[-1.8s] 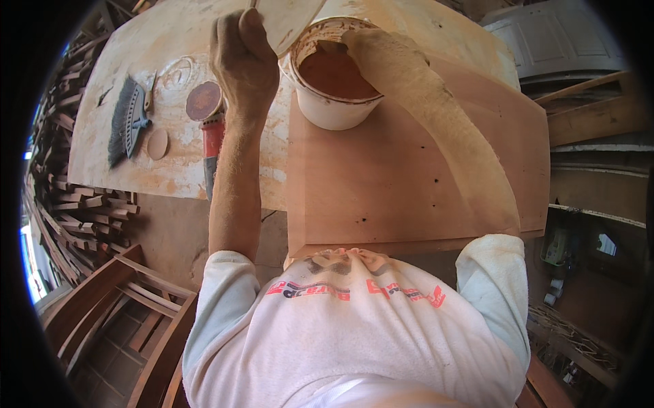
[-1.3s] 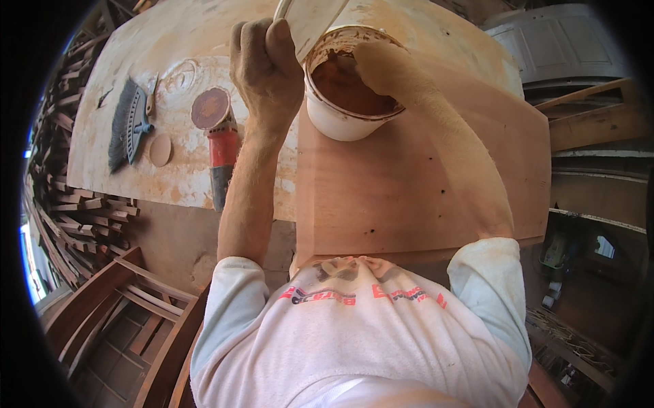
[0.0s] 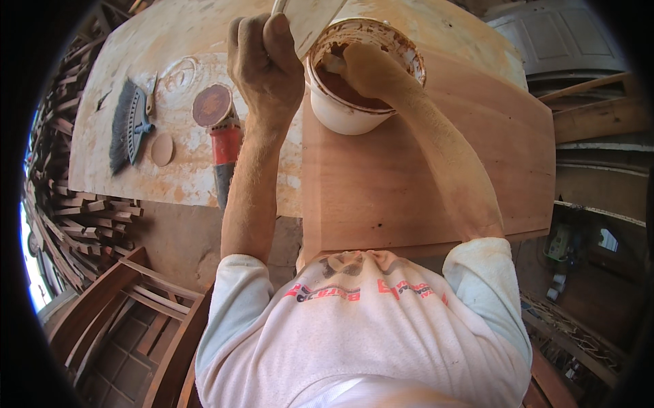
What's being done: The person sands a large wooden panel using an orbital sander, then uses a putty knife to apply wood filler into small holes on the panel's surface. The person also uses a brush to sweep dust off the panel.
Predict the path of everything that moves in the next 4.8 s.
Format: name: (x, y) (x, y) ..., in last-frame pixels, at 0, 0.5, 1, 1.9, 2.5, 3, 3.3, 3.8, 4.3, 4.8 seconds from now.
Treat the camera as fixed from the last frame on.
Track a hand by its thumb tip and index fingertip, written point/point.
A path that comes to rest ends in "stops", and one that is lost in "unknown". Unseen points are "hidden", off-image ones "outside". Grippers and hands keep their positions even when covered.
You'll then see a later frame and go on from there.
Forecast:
round white bucket lid: (309, 17) (318, 14) (304, 3) (298, 14) (334, 45) (323, 47) (316, 48) (330, 55) stops
metal putty knife: (335, 59) (343, 57) (339, 47) (483, 133) (452, 190) (447, 197) stops
left hand: (281, 16)/(281, 24) (283, 15)/(283, 23) (259, 17)/(266, 24) (256, 16)/(263, 26) (330, 46)/(323, 45) (352, 60)/(347, 53) (350, 75)/(346, 70) (360, 85)/(349, 79) (361, 84)/(346, 83) (367, 88)/(352, 87)
right hand: (325, 67)/(352, 70) (329, 65)/(351, 76) (321, 54)/(353, 75) (484, 144)/(479, 152) (451, 200)/(455, 190) (449, 213)/(451, 198) (445, 207)/(446, 191) (443, 209)/(447, 193) (447, 202)/(449, 188) (449, 204)/(451, 190)

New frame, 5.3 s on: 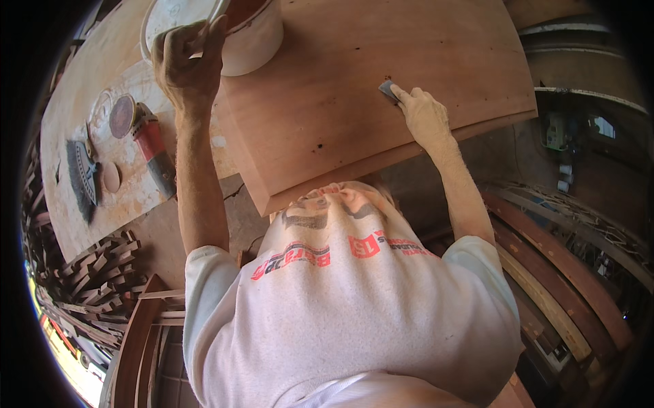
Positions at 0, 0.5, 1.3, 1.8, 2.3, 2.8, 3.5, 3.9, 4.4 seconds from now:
round white bucket lid: (181, 15) (170, 22) (168, 24) (163, 25) (163, 26) (165, 25) (165, 22) (167, 22) (159, 27)
metal putty knife: (392, 94) (397, 78) (401, 79) (389, 90) (387, 92) (387, 89) (390, 85) (384, 87) (415, 95)
left hand: (226, 24)/(205, 28) (217, 27)/(196, 32) (211, 31)/(185, 38) (205, 32)/(180, 40) (207, 32)/(182, 41) (209, 31)/(184, 38) (206, 33)/(181, 41) (205, 36)/(183, 45) (203, 32)/(177, 34)
right hand: (401, 103)/(396, 88) (404, 86)/(409, 90) (403, 84)/(407, 80) (400, 108)/(396, 86) (399, 103)/(393, 88) (395, 101)/(392, 85) (402, 97)/(398, 82) (395, 101)/(391, 85) (419, 105)/(418, 93)

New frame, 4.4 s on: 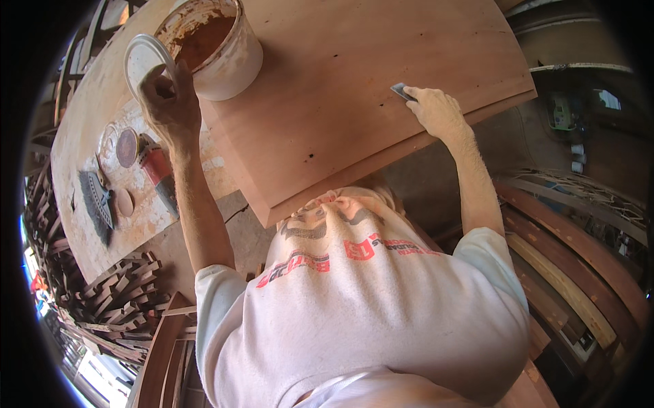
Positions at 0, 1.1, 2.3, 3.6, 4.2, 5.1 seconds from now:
round white bucket lid: (148, 63) (148, 64) (147, 63) (192, 147) stops
metal putty knife: (404, 93) (395, 80) (443, 140) (381, 122) (305, 148) (306, 151)
left hand: (187, 64)/(165, 68) (182, 65)/(163, 71) (171, 69)/(153, 82) (156, 177)/(157, 176) (124, 194)/(122, 196) (104, 206)/(104, 207)
right hand: (409, 102)/(407, 90) (408, 91)/(401, 79) (442, 156)/(446, 148) (390, 126)/(387, 111) (316, 161)/(305, 142) (319, 167)/(318, 151)

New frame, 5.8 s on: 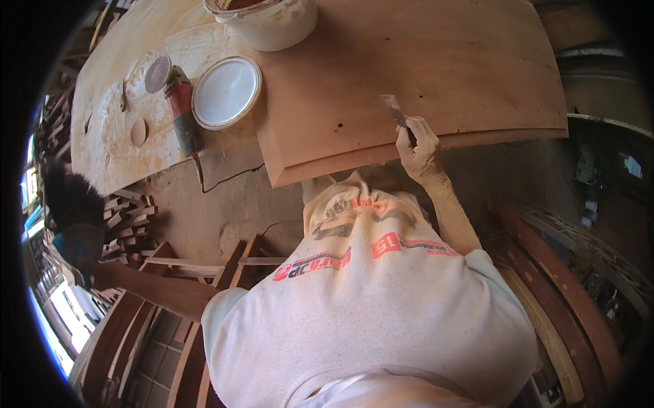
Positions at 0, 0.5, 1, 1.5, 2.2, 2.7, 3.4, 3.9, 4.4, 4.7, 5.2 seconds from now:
metal putty knife: (399, 116) (483, 132) (541, 237) (469, 216) hidden hidden (519, 44) outside (262, 2) outside outside
blue brush with black bristles: (75, 222) (281, 131) (593, 146) (388, 43) outside (609, 173) (87, 140) (128, 123) stops
left hand: (91, 240)/(88, 249) (291, 116)/(265, 115) (584, 146)/(584, 134) (431, 42)/(422, 18) outside (601, 175)/(602, 173) (89, 181)/(85, 164) (137, 162)/(140, 162) (245, 119)/(230, 106) (257, 109)/(241, 96) (239, 91)/(230, 88)
right hand: (402, 129)/(401, 121) (486, 143)/(484, 140) (535, 234)/(531, 230) (465, 217)/(462, 219) (500, 184)/(496, 189) (499, 194)/(495, 197) (518, 60)/(511, 58) outside (268, 0)/(283, 1) outside outside

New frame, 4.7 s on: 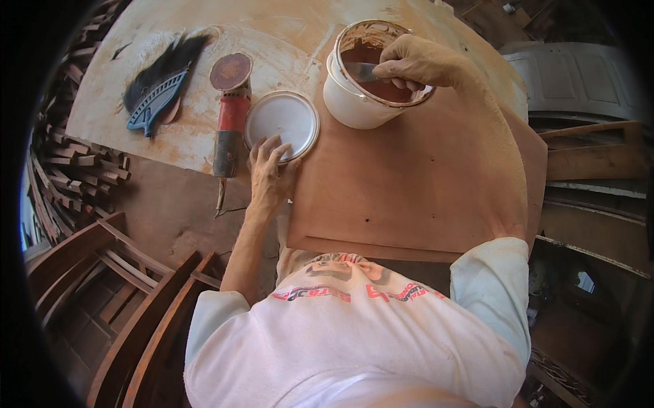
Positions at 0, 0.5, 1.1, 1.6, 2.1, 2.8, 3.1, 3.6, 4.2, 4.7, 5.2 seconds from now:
metal putty knife: (366, 71) (426, 81) (447, 118) (446, 173) (432, 172) (429, 234) (433, 236) (369, 223) (368, 231) (372, 222) (367, 206)
left hand: (298, 164)/(291, 144) (290, 137)/(282, 127) (281, 135)/(276, 128) (278, 134)/(275, 126) (279, 132)/(275, 125) (278, 130)/(273, 122) (285, 129)/(280, 120) (287, 130)/(284, 125) (291, 131)/(287, 125) stops
right hand: (379, 73)/(393, 84) (429, 66)/(432, 77) (453, 122)/(453, 134) (447, 178)/(446, 165) (438, 180)/(436, 171) (432, 243)/(435, 232) (433, 242)/(436, 234) (367, 244)/(373, 227) (365, 239)/(374, 225) (373, 242)/(379, 229) (367, 221)/(374, 206)

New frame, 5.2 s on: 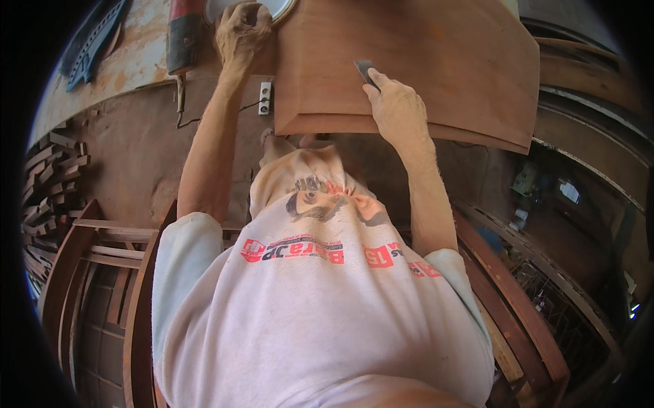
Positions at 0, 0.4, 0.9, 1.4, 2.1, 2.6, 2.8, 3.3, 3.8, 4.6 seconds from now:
metal putty knife: (367, 73) (384, 84) (370, 93) (375, 93) (363, 90) (453, 128) (458, 137) (480, 143) (474, 125) (473, 121)
left hand: (263, 7)/(257, 5) (264, 8)/(258, 6) (264, 6)/(258, 5) (263, 8)/(256, 2) (262, 6)/(257, 2) (258, 11)/(250, 6) (298, 31)/(294, 10) (438, 182)/(448, 172) (431, 152)/(452, 133) (446, 144)/(460, 135)
right hand: (370, 89)/(375, 75) (382, 90)/(388, 78) (384, 109)/(383, 94) (377, 113)/(384, 95) (371, 112)/(373, 98) (449, 134)/(455, 127) (453, 144)/(459, 137) (473, 150)/(477, 141) (473, 134)/(475, 123) (471, 133)/(473, 124)

